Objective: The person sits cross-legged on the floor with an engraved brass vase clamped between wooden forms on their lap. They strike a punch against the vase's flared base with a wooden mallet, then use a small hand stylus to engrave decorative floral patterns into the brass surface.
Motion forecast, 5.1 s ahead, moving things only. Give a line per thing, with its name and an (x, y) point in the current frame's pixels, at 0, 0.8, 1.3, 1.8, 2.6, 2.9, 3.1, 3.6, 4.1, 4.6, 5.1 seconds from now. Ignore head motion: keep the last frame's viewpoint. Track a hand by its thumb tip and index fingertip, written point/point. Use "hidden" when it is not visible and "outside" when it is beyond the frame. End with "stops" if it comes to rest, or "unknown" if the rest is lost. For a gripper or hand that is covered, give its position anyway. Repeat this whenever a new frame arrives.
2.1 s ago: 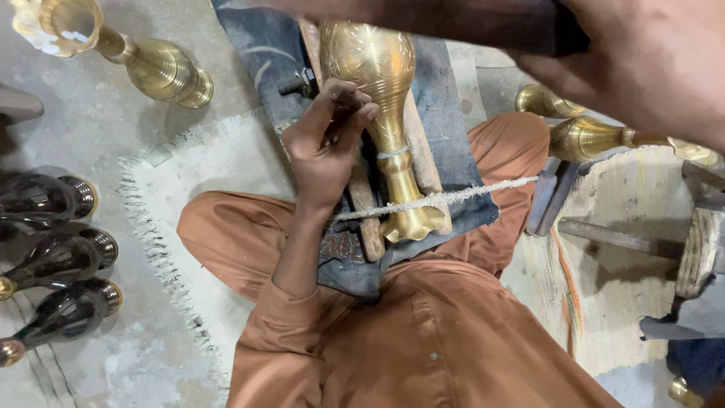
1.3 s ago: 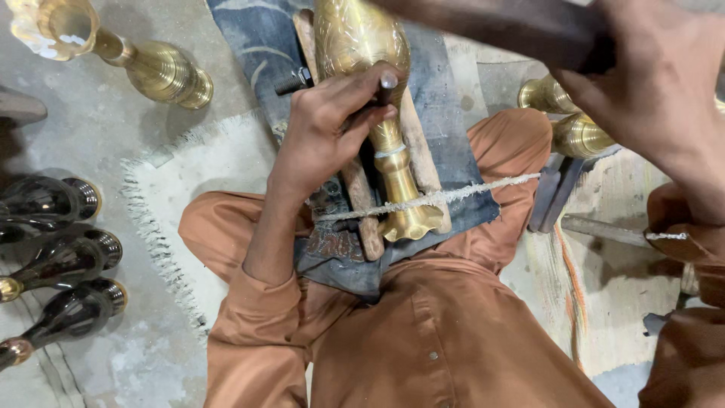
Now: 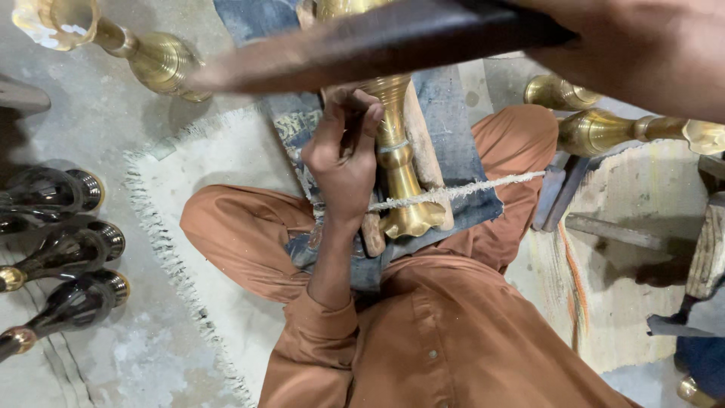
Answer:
engraved brass vase: (383, 95) (383, 95) (383, 95) (383, 95) (383, 95) (383, 95) (383, 95) (383, 95) (383, 95) (398, 101) (389, 94)
dark wooden mallet stick: (385, 43) (465, 26) (458, 17) (519, 59) (583, 58) (600, 60) (599, 72) (535, 82) (509, 139) (487, 186) (472, 176)
small metal engraving chisel: (356, 99) (374, 77) (391, 81) (434, 75) (430, 74) (431, 79) (437, 87) (381, 84) (372, 228) (373, 193) (373, 151)
left hand: (378, 105)/(365, 92) (397, 94)/(376, 50) (401, 94)/(386, 59) (429, 101)/(433, 68) (429, 101)/(438, 49) (430, 102)/(435, 56) (427, 110)/(444, 62) (397, 102)/(393, 56) (387, 229)/(383, 212) (402, 240)/(420, 209) (419, 234)/(437, 205)
right hand: (510, 40)/(485, 1) (549, 83)/(534, 3) (558, 62)/(593, 19) (532, 110)/(560, 49) (550, 109)/(606, 43) (557, 107)/(602, 61) (536, 118)/(579, 71) (519, 155)/(560, 104) (477, 200)/(486, 183) (471, 253)/(466, 204) (464, 235)/(458, 197)

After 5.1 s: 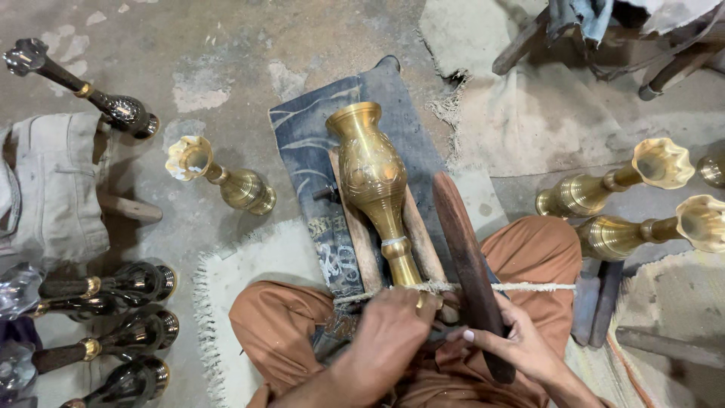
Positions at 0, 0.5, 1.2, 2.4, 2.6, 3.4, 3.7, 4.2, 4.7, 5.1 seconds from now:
dark wooden mallet stick: (471, 274) (516, 179) (446, 169) (433, 166) (429, 167) (420, 163) (410, 144) (422, 168) (420, 155) (448, 174)
small metal engraving chisel: (367, 245) (365, 208) (373, 192) (375, 202) (376, 201) (382, 203) (382, 203) (387, 206) (392, 211) (380, 199)
left hand: (413, 323)/(428, 296) (377, 214)/(372, 196) (389, 201)/(379, 175) (384, 209)/(375, 185) (385, 208)/(374, 184) (395, 208)/(379, 191) (396, 210)/(382, 197) (399, 212)/(385, 197) (401, 215)/(392, 204) (396, 208)/(382, 181)
right hand: (469, 334)/(461, 295) (513, 266)/(514, 223) (516, 200)/(482, 156) (525, 181)/(471, 139) (525, 182)/(474, 140) (517, 178)/(469, 137) (515, 193)/(481, 127) (527, 185)/(490, 142) (512, 197)/(484, 136) (515, 205)/(494, 155)

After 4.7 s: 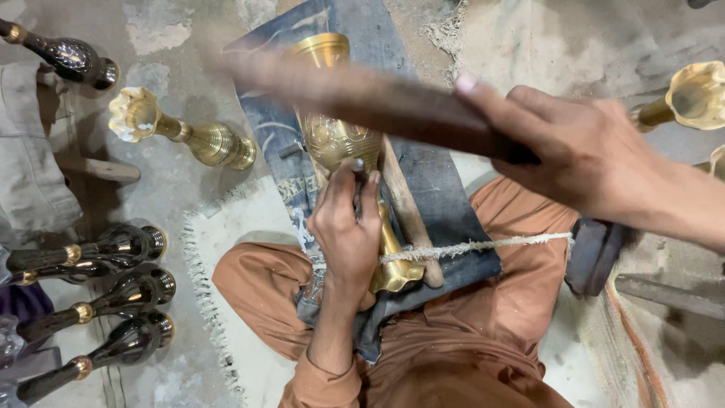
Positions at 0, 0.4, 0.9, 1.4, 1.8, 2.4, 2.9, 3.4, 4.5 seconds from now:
dark wooden mallet stick: (379, 104) (428, 123) (425, 107) (492, 63) (498, 75) (480, 79) (431, 134) (454, 79) (400, 114)
small metal engraving chisel: (358, 173) (340, 160) (352, 148) (355, 148) (362, 147) (356, 155) (358, 163) (353, 163) (344, 180)
left hand: (368, 177)/(357, 165) (359, 171)/(340, 138) (369, 167)/(356, 125) (362, 168)/(351, 131) (367, 171)/(364, 135) (362, 174)/(364, 137) (362, 178)/(361, 151) (357, 184)/(352, 152) (354, 190)/(347, 166)
right hand: (497, 155)/(459, 75) (507, 158)/(482, 97) (498, 158)/(481, 94) (483, 140)/(491, 53) (500, 147)/(530, 50) (494, 152)/(514, 66) (526, 166)/(492, 108) (487, 146)/(502, 57) (463, 165)/(448, 84)

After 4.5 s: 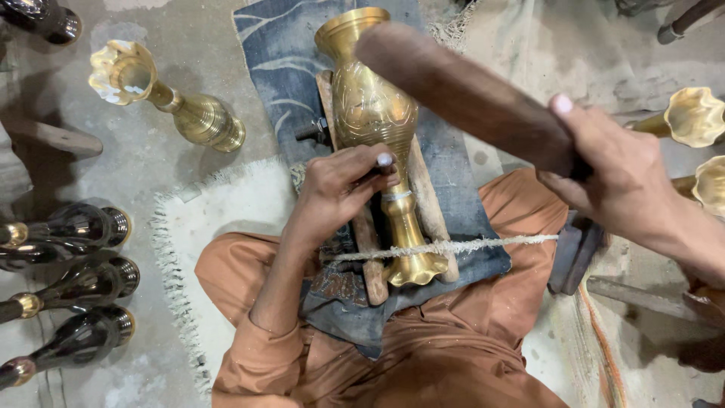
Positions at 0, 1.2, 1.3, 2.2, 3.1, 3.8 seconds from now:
dark wooden mallet stick: (476, 100) (443, 118) (460, 64) (541, 44) (466, 99) (525, 215)
small metal engraving chisel: (382, 168) (394, 150) (396, 145) (383, 152) (365, 158) (268, 301)
left hand: (391, 179)/(388, 154) (409, 163)/(400, 134) (410, 165)/(400, 133) (398, 160)/(381, 130) (387, 165)/(372, 149) (283, 299)/(268, 288)
right hand: (529, 160)/(551, 71) (547, 145)/(511, 98) (544, 134)/(558, 45) (560, 114)/(516, 45) (565, 158)/(553, 77) (508, 276)/(515, 256)

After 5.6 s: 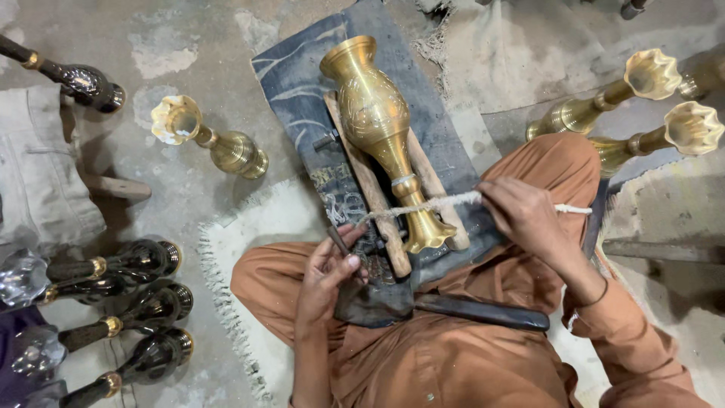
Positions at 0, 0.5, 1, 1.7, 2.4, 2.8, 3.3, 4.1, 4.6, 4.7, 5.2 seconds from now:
engraved brass vase: (386, 143) (386, 143) (391, 142) (391, 152) (394, 156) (392, 156) (395, 158) stops
small metal engraving chisel: (341, 246) (353, 226) (461, 202) (463, 200) (482, 196) (479, 198) (474, 201) (453, 193) stops
white rope: (464, 198) (451, 166) (467, 173) (467, 173) (455, 211) (473, 282) (467, 246) stops
left hand: (350, 259)/(348, 226) (369, 231)/(353, 205) (456, 219)/(454, 170) (418, 77)/(405, 74) (412, 75)/(401, 73) (411, 76)/(402, 72) (409, 66)/(401, 77) (406, 65)/(400, 79) (405, 65)/(403, 71) stops
right hand: (481, 199)/(478, 184) (454, 170)/(451, 161) (463, 227)/(453, 195) (446, 217)/(446, 211) (471, 225)/(464, 216) (496, 293)/(480, 273) (464, 218)/(464, 194) (442, 205)/(451, 191) stops

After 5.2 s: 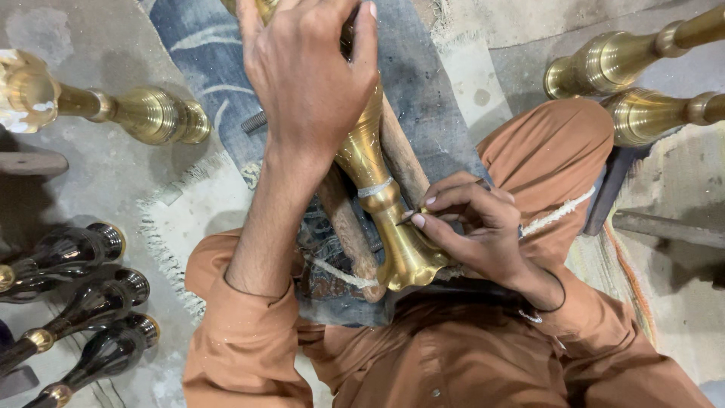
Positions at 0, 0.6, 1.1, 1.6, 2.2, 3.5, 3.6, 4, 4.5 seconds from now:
engraved brass vase: (361, 145) (362, 147) (362, 149) (361, 149) (361, 150) (362, 149) (362, 148) (358, 152) (352, 133)
small metal engraving chisel: (433, 206) (434, 211) (432, 208) (432, 210) (437, 218) (482, 220) (491, 240) (471, 311) (496, 301)
left hand: (358, 7)/(360, 12) (363, 5)/(362, 8) (359, 11)/(357, 13) (359, 8)/(356, 22) (357, 12)/(353, 26) (361, 15)/(362, 11) (363, 17)/(362, 15) (292, 123)/(297, 107) (415, 276)/(417, 257)
right hand: (422, 219)/(431, 206) (421, 222)/(430, 210) (420, 218)/(428, 204) (419, 222)/(427, 211) (423, 230)/(432, 219) (458, 238)/(462, 225) (469, 257)/(461, 248) (447, 298)/(431, 287) (457, 288)/(452, 278)

